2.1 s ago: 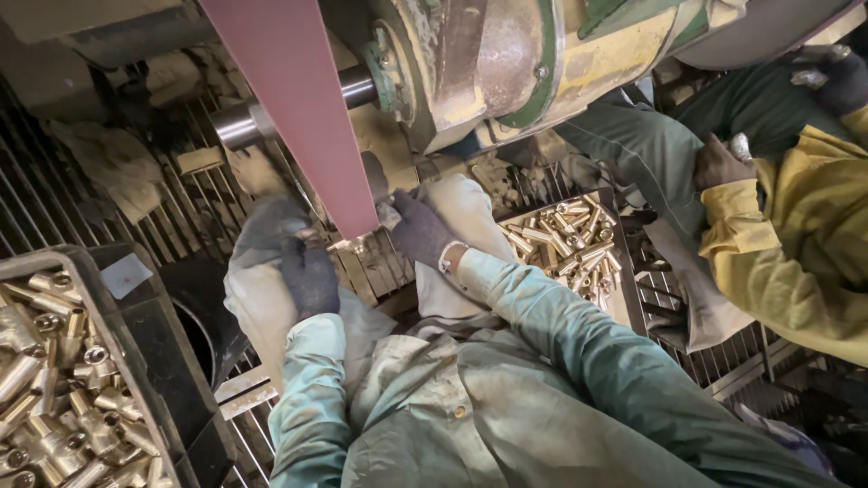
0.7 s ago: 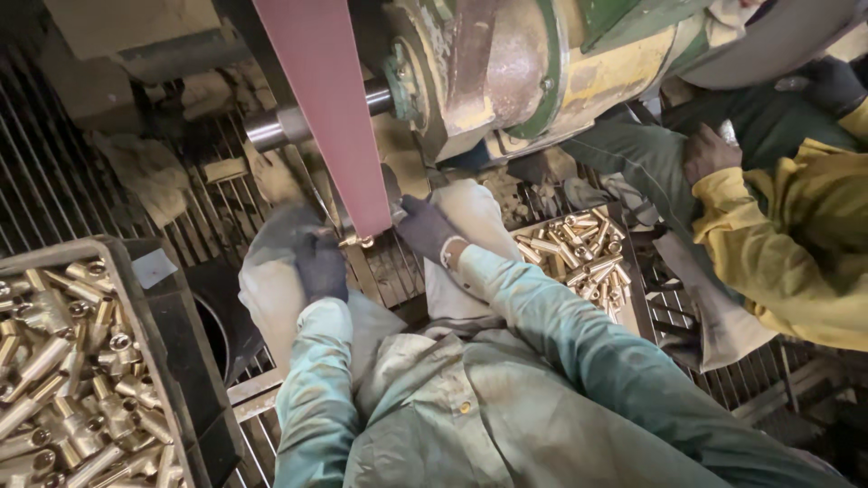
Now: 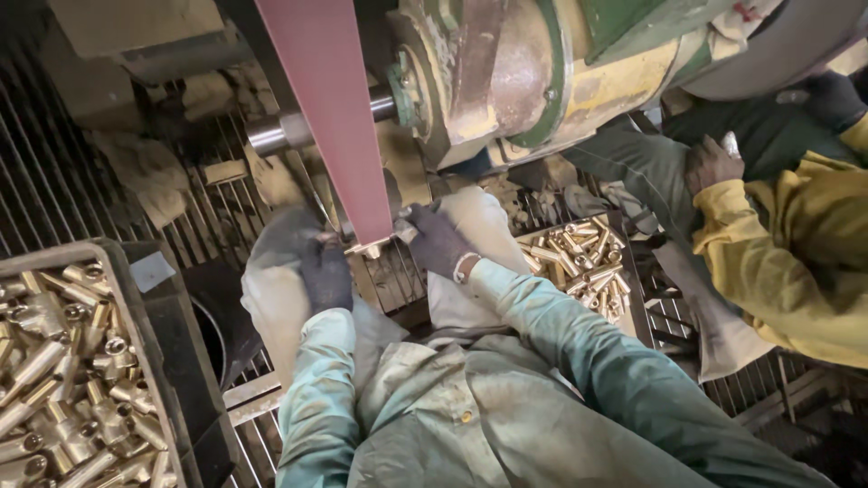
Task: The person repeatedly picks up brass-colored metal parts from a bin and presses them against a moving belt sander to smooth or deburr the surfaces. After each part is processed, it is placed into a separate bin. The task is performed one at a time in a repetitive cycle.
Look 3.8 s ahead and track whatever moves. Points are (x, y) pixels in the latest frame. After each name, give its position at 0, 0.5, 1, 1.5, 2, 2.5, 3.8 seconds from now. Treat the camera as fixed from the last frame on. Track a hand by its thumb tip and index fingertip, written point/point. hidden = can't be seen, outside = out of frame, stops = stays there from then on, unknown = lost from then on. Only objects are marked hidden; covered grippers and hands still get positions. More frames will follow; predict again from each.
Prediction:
brass tube fitting: (368, 247) (370, 248) (373, 247) (375, 244) (375, 247) (469, 274) hidden
short steel holding rod: hidden (407, 232) (397, 237) (414, 228) (459, 252) (510, 278) hidden
left hand: (333, 240)/(335, 239) (335, 245)/(335, 241) (339, 240)/(344, 243) (337, 239)/(337, 234) (337, 239)/(340, 242) (425, 261)/(427, 251) (427, 308)/(421, 285)
right hand: (400, 224)/(407, 219) (408, 236)/(405, 224) (404, 225)/(405, 221) (412, 236)/(409, 223) (405, 232)/(407, 227) (503, 289)/(501, 264) (592, 286)/(578, 294)

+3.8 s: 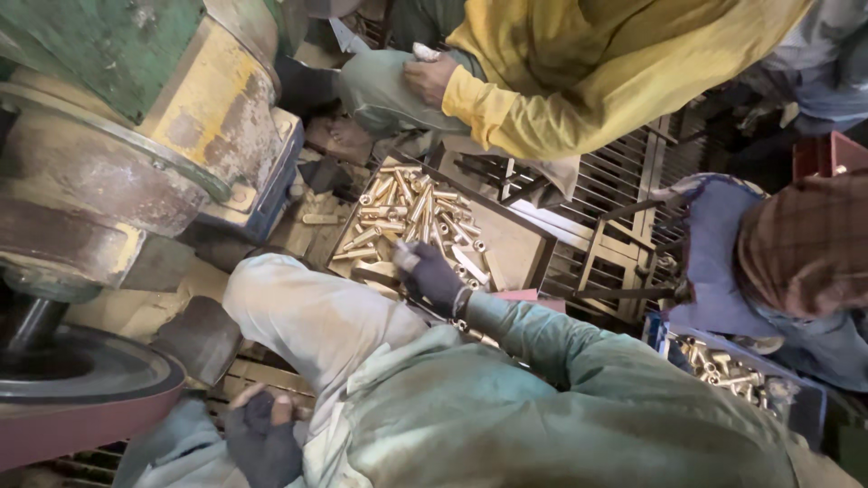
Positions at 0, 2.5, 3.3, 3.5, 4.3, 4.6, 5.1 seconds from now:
brass tube fitting: hidden (243, 415) (230, 409) (209, 400) (201, 375) (205, 376) (210, 374)
short steel holding rod: hidden (278, 385) (247, 363) (235, 354) hidden hidden hidden
right hand: (395, 251)/(395, 265) (295, 404)/(279, 386) (269, 378)/(256, 375) (238, 368)/(223, 358) (217, 343)/(206, 334) (218, 342)/(211, 331) (210, 339)/(212, 325)

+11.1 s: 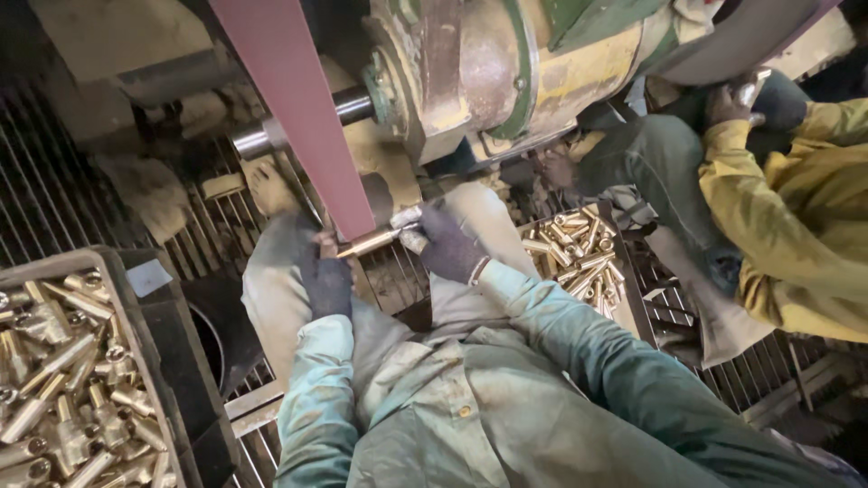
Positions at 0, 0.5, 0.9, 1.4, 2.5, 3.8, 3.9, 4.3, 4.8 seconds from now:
brass tube fitting: (368, 244) (372, 247) (364, 248) (423, 292) hidden hidden hidden hidden hidden
brass tube fitting: hidden hidden hidden hidden hidden (104, 344) (92, 359) (340, 323) (389, 290)
short steel holding rod: (408, 228) (407, 231) (405, 234) hidden hidden (431, 267) (423, 268) (373, 305) (431, 283)
left hand: (330, 243)/(335, 237) (333, 238)/(336, 239) (327, 243)/(330, 245) (382, 255)/(386, 250) (333, 309)/(316, 292) (114, 353)/(91, 364) (115, 360)/(90, 371) (348, 339)/(324, 320) (356, 310)/(334, 296)
right hand: (405, 234)/(400, 224) (401, 225)/(400, 219) (399, 236)/(393, 226) (457, 319)/(450, 320) (596, 272)/(584, 292) (439, 278)/(424, 261) (428, 281)/(411, 265) (376, 327)/(369, 303) (435, 290)/(432, 282)

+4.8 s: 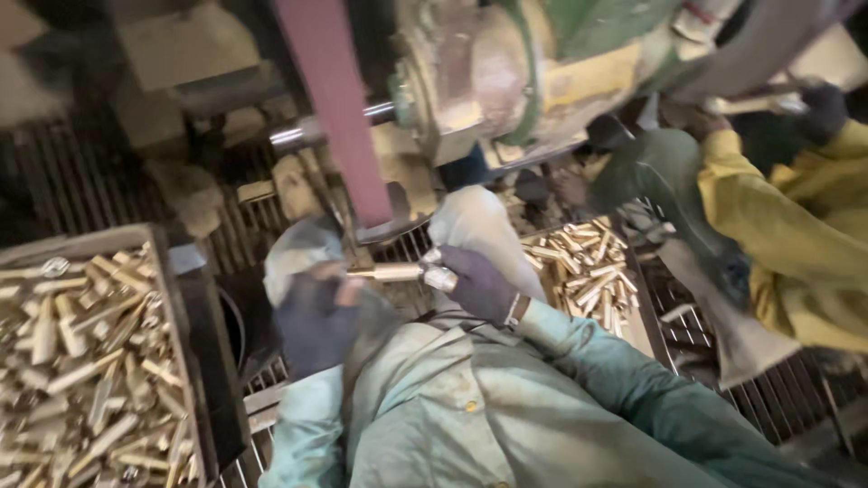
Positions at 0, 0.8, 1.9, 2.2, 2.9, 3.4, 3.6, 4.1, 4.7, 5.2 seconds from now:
brass tube fitting: (387, 272) (381, 238) (385, 245) (384, 246) (378, 242) (372, 245) stops
short steel holding rod: (427, 270) hidden hidden hidden (401, 234) (407, 228) hidden hidden hidden (399, 229)
left hand: (355, 286)/(336, 272) (347, 236)/(351, 238) (350, 244)/(351, 242) (351, 245)/(351, 241) (346, 232)/(352, 237) (340, 245)/(339, 243) (333, 245)/(336, 244) stops
right hand: (430, 276)/(428, 269) (411, 227)/(409, 217) (415, 232)/(414, 212) (412, 228)/(413, 214) (411, 232)/(413, 229) (405, 232)/(403, 222) (398, 230)/(400, 222) (398, 227)/(403, 217) (404, 228)/(406, 218) (399, 233)/(398, 222)

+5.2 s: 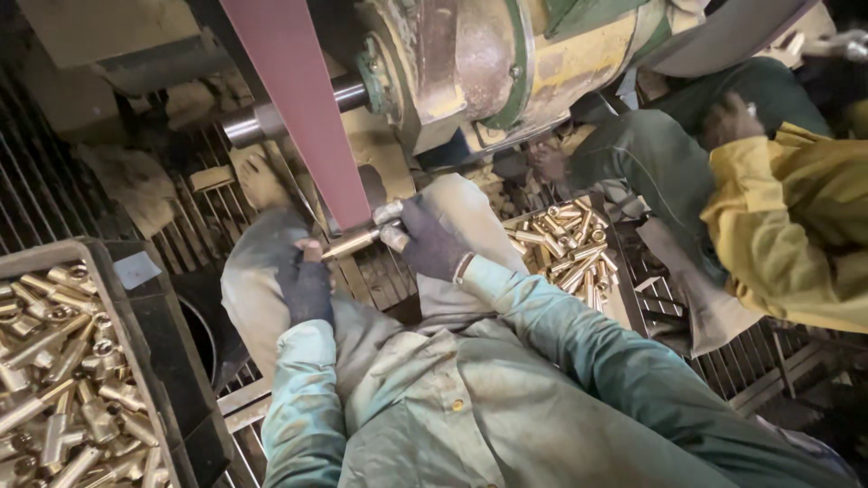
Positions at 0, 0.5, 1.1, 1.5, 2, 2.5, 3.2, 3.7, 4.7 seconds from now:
brass tube fitting: (351, 244) (351, 246) (353, 238) (355, 241) (352, 240) (361, 239) (369, 257) (465, 260) hidden
short steel holding rod: (388, 226) hidden hidden hidden (375, 228) (388, 237) (412, 252) hidden hidden
left hand: (313, 244)/(316, 246) (313, 243)/(316, 242) (315, 238)/(320, 239) (318, 236)/(321, 235) (317, 234)/(323, 235) (322, 233)/(325, 229) (329, 248)/(329, 245) (357, 253)/(363, 253) (364, 283)/(354, 285)
right hand: (389, 231)/(386, 218) (383, 226)/(388, 217) (380, 212)/(384, 209) (389, 225)/(389, 214) (383, 208)/(390, 212) (392, 224)/(391, 215) (402, 259)/(395, 255) (497, 296)/(490, 298) (568, 241)/(558, 250)

